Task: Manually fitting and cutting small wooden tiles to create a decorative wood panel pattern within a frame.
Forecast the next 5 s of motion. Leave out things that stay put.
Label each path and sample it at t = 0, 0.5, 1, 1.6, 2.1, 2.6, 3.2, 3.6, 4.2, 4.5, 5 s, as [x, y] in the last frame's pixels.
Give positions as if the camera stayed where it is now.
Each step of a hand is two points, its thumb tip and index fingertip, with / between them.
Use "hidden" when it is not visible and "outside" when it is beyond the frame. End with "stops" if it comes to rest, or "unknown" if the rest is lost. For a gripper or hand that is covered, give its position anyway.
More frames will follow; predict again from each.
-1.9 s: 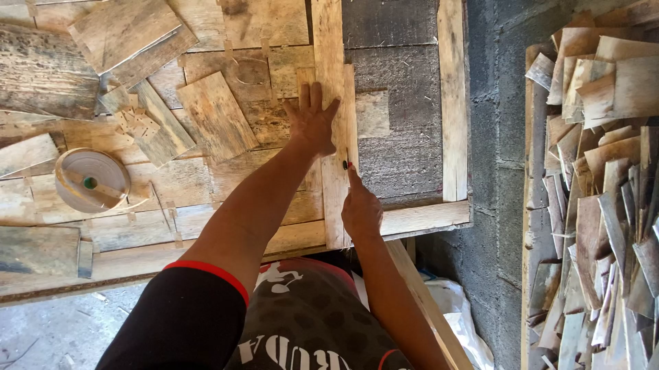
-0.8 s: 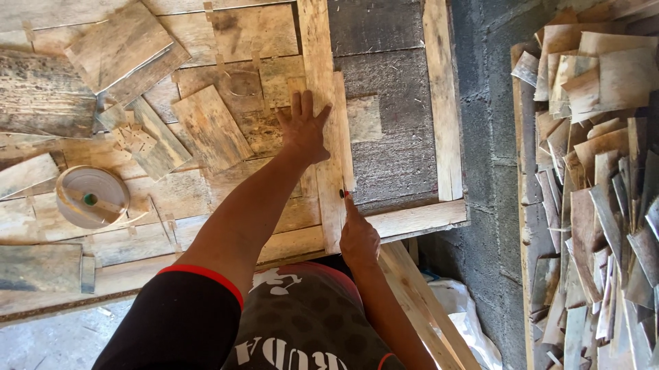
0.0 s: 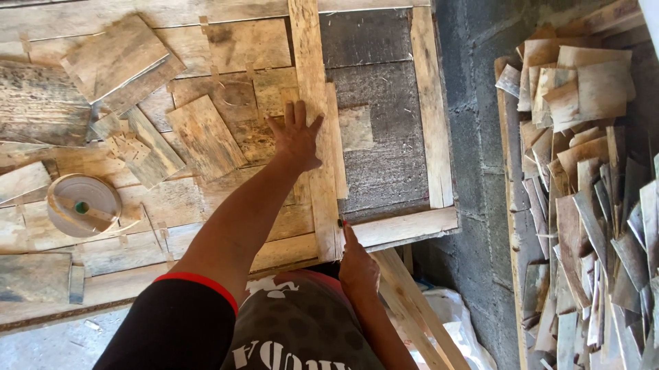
red utility knife: [345, 227] [334, 125] [329, 109] [326, 108] [328, 127] [332, 172] [357, 214] [362, 171] [382, 175] [405, 170] [407, 178]
thin wood offcut strip: [337, 141] [337, 141] [337, 141] [337, 141] [337, 141] [337, 141] [337, 141] [332, 140] [367, 137] [374, 138] [373, 135]
left hand: [321, 167]/[320, 113] [316, 163]/[322, 112] [318, 167]/[319, 103] [318, 165]/[318, 103] [318, 166]/[319, 104] [317, 166]/[317, 103] [315, 166]/[317, 104] [316, 166]/[311, 105] [318, 161]/[300, 116] [309, 170]/[290, 136] [299, 216]/[295, 205]
right hand: [345, 252]/[350, 224] [333, 139]/[340, 112] [330, 121]/[333, 96] [332, 125]/[330, 102] [333, 148]/[332, 124] [336, 196]/[336, 171] [347, 239]/[346, 216] [332, 190]/[350, 173] [363, 185]/[368, 180] [390, 193]/[393, 176] [360, 180]/[381, 169]

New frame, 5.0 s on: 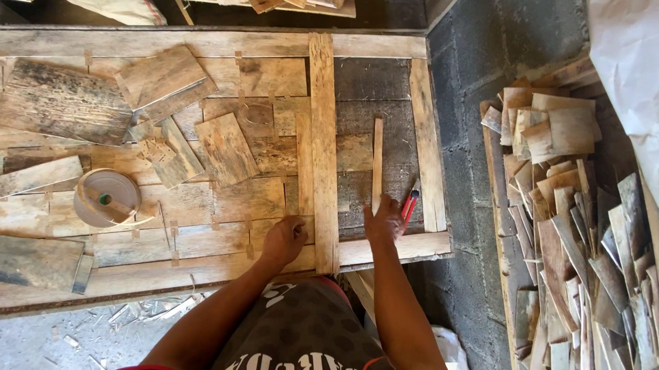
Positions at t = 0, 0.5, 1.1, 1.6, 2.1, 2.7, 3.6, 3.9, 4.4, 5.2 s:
long wooden straightedge plank: [324, 153] [324, 153] [324, 153] [324, 153] [324, 153] [319, 139] [398, 147] [397, 151] [394, 144] [379, 130]
long tan wood tile with knot: [305, 160] [305, 160] [305, 160] [305, 160] [305, 160] [305, 160] [313, 159] [315, 160] [289, 155] [275, 166]
left hand: [305, 234]/[301, 223] [306, 236]/[305, 226] [306, 235]/[303, 222] [303, 235]/[301, 225] [309, 237]/[305, 227] [314, 218]/[303, 217] [309, 191]/[288, 176] [299, 191]/[288, 179] [294, 184]/[289, 185] [298, 181]/[293, 187]
right hand: [364, 206]/[383, 197] [381, 206]/[382, 204] outside/[650, 284] outside [652, 327]/[658, 339] [311, 237]/[336, 207] [367, 244]/[402, 225] [368, 244]/[402, 224] [363, 238]/[400, 217] [350, 222]/[383, 200]

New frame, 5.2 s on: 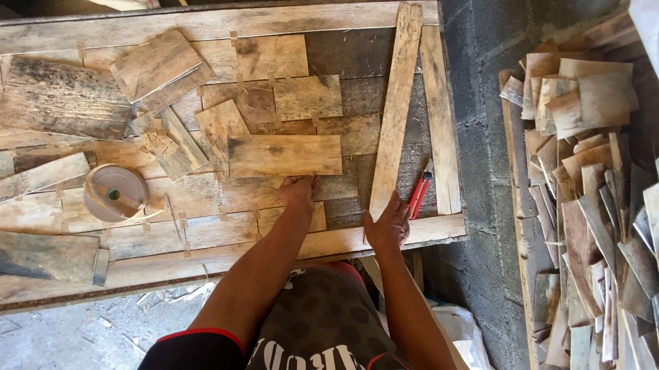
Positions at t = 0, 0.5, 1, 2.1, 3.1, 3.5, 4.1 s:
long tan wood tile with knot: [285, 155] [282, 151] [282, 152] [326, 132] [349, 142] [344, 140] [344, 148]
short mottled wood tile: [221, 128] [221, 128] [221, 128] [221, 128] [221, 128] [234, 139] [235, 139]
left hand: [311, 171]/[306, 177] [309, 166]/[304, 170] [308, 163]/[300, 170] [289, 147]/[296, 138] [230, 170]/[217, 168] [243, 170]/[213, 170] [229, 170]/[223, 170]
right hand: [365, 213]/[399, 189] [359, 168]/[375, 145] [331, 97]/[325, 85] [403, 265]/[409, 266] [393, 154]/[394, 151] [388, 148]/[390, 143] [390, 162]/[391, 159]

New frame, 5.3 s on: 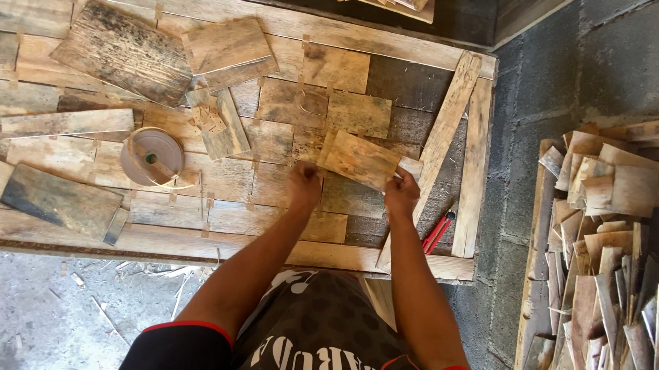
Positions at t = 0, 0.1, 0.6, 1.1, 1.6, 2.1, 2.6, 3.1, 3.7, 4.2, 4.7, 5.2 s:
short mottled wood tile: [360, 159] [362, 158] [356, 155] [355, 154] [345, 161] [344, 163] [344, 165] stops
left hand: [319, 173]/[318, 171] [312, 162]/[313, 159] [321, 152]/[318, 145] [325, 150]/[321, 148] [316, 160]/[311, 161] [313, 163]/[310, 160] [314, 165]/[309, 161] [314, 165]/[309, 162] [314, 166]/[309, 163] [315, 166]/[309, 165] [314, 166]/[309, 165] [357, 187]/[360, 173]
right hand: [389, 179]/[396, 168] [388, 175]/[395, 164] [380, 169]/[388, 162] [380, 169]/[388, 161] [376, 174]/[379, 171] [373, 177]/[376, 174] [374, 178]/[376, 175] stops

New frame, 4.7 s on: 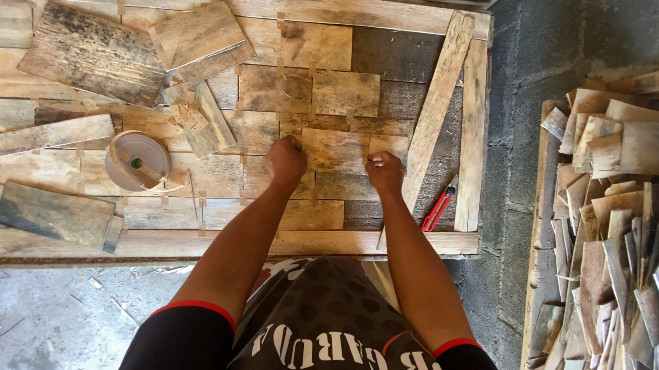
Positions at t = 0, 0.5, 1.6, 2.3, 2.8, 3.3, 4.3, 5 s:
red utility knife: [440, 208] [440, 208] [443, 204] [419, 172] [420, 165] [419, 168] [385, 164] [364, 151]
left hand: [304, 153]/[298, 152] [350, 170]/[352, 155] [353, 178]/[354, 159] [353, 177]/[351, 157] [353, 174]/[349, 156] [352, 176]/[349, 157] [353, 174]/[350, 159] [352, 167]/[350, 155]
right hand: [364, 160]/[370, 159] [366, 163]/[370, 160] [431, 214]/[450, 213] [406, 177]/[407, 177] [408, 170]/[407, 169] [406, 170]/[406, 172] [382, 171]/[386, 169] [365, 175]/[370, 145]

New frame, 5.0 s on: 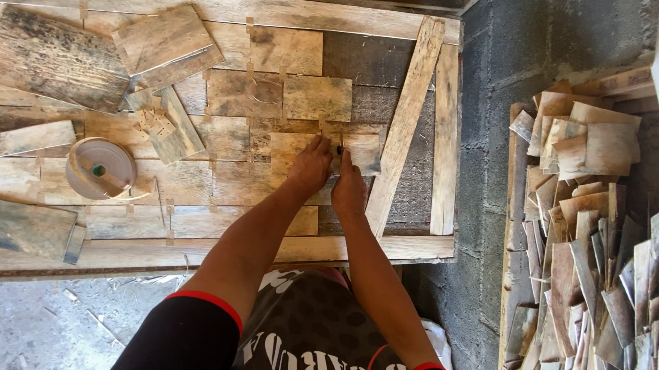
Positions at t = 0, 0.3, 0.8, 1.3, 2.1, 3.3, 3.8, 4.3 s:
red utility knife: [342, 154] [342, 153] [342, 158] [340, 174] [340, 195] [341, 154] [343, 155] [343, 179]
right hand: [343, 179]/[348, 148] [342, 177]/[347, 146] [344, 180]/[346, 152] [346, 199]/[345, 168] [341, 218]/[344, 190] [342, 171]/[346, 147] [346, 169]/[347, 145] [347, 194]/[345, 168]

